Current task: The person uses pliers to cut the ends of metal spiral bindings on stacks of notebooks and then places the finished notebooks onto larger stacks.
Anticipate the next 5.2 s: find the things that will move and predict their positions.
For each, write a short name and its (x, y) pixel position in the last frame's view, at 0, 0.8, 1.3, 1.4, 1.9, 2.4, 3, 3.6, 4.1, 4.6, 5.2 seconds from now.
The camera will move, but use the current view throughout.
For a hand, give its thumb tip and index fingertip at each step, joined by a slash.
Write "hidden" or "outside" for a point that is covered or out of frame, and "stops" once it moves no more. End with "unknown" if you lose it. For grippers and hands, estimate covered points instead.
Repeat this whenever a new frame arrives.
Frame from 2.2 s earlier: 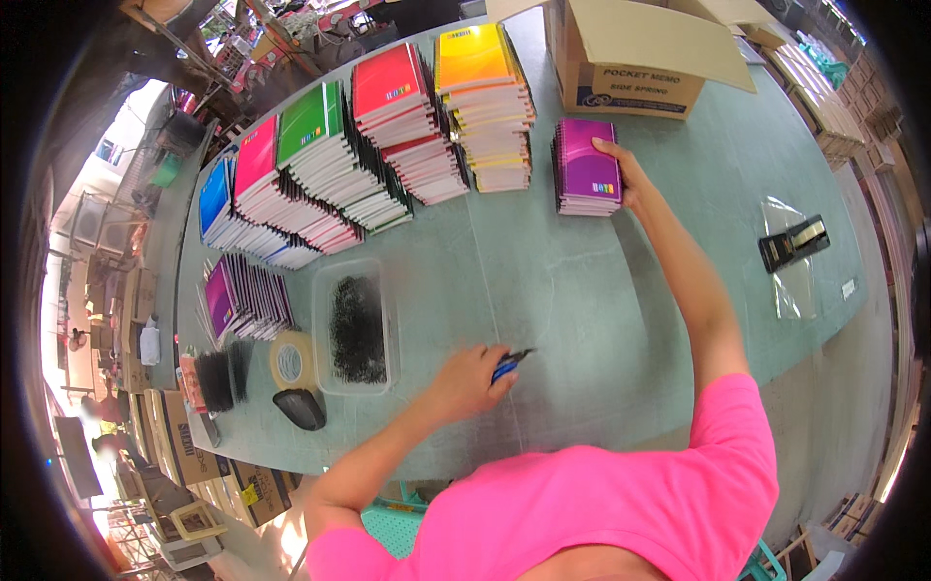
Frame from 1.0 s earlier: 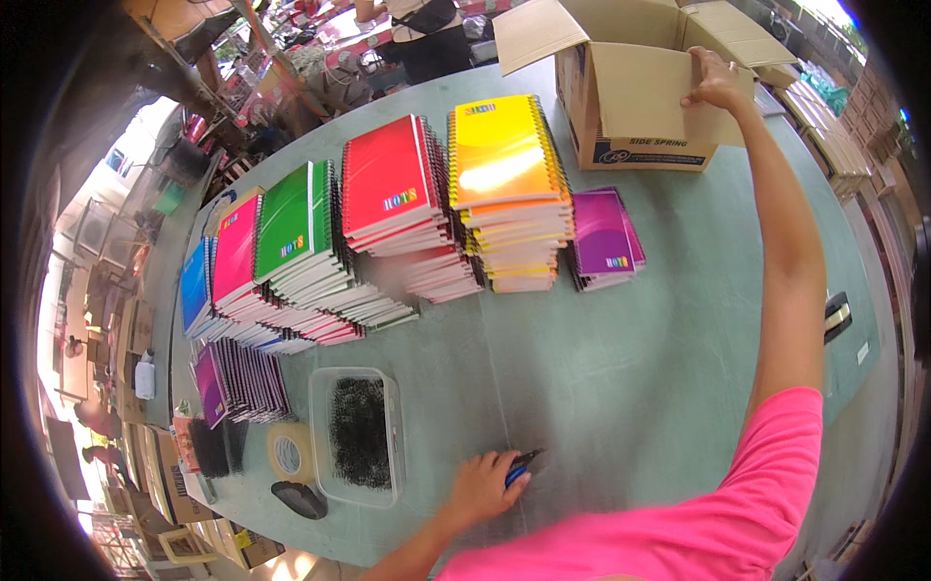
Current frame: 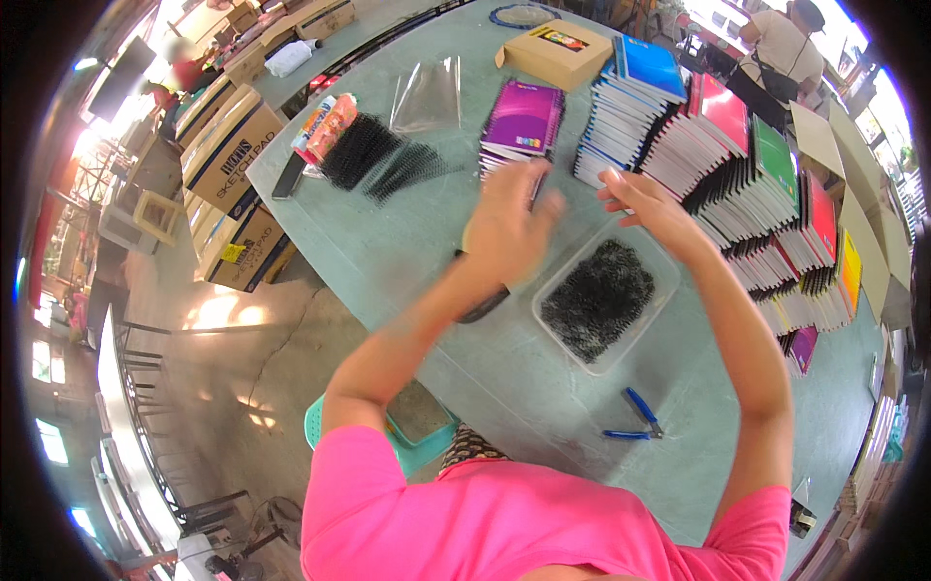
stack of purple spiral notebooks with long wire ends: (522, 122) (531, 128) (540, 135) (541, 140) (543, 138) (547, 138) (444, 367) (367, 362) (380, 363) (513, 435) (621, 441)
left hand: (556, 202)/(544, 167) (516, 110)/(522, 132) (498, 141)/(504, 148) (501, 142)/(504, 150) (505, 104)/(516, 135) (501, 103)/(515, 132) (375, 330)/(425, 322) (313, 362)/(348, 334) (326, 350)/(357, 329) (470, 385)/(515, 380) (645, 449)/(680, 392)
right hand: (609, 179)/(602, 184) (530, 95)/(523, 115) (535, 106)/(528, 120) (539, 111)/(530, 124) (546, 106)/(535, 124) (556, 104)/(544, 116) (443, 414)/(482, 327) (384, 403)/(366, 313) (377, 382)/(369, 305) (527, 437)/(528, 404) (673, 450)/(649, 407)

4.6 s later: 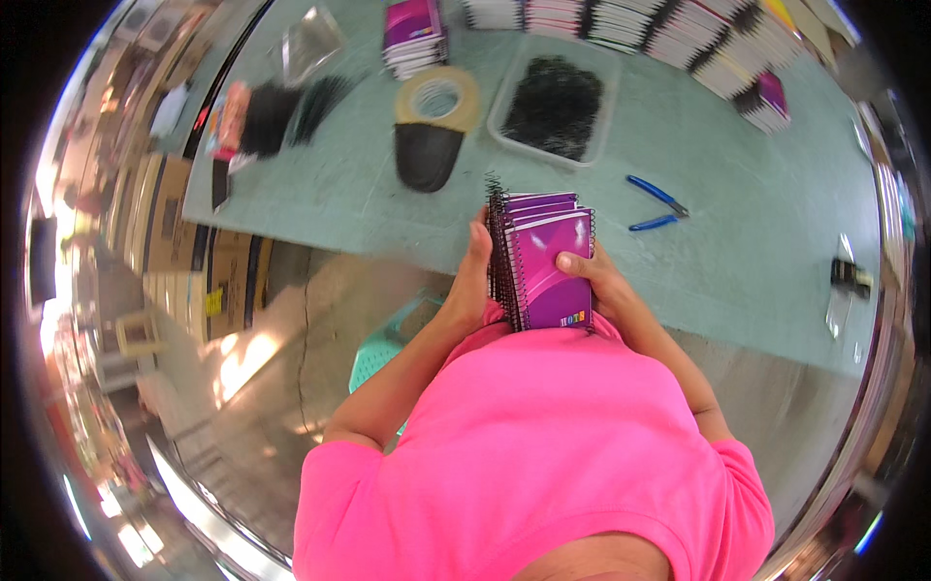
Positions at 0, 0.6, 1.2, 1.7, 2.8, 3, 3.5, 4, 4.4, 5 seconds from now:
stack of purple spiral notebooks with long wire ends: (544, 261) (655, 211) (703, 217) (742, 223) (651, 158) (648, 160) (652, 159) (646, 158) (650, 156) (648, 149)
blue-handled cutting pliers: (662, 206) (662, 206) (662, 206) (658, 211) (559, 66) (561, 85) (565, 70) (558, 79) (567, 62) (574, 54)
left hand: (469, 216)/(516, 207) (682, 198)/(680, 131) (733, 187)/(719, 136) (625, 223)/(645, 199) (535, 94)/(548, 65) (539, 108)/(539, 85) (547, 95)/(556, 67) (527, 103)/(537, 80) (542, 87)/(556, 61) (545, 78)/(559, 52)
right hand: (559, 252)/(543, 230) (710, 207)/(662, 172) (736, 217)/(706, 183) (750, 208)/(720, 185) (683, 121)/(642, 116) (685, 119)/(644, 114) (689, 121)/(647, 114) (689, 121)/(648, 119) (694, 118)/(650, 115) (693, 107)/(645, 103)

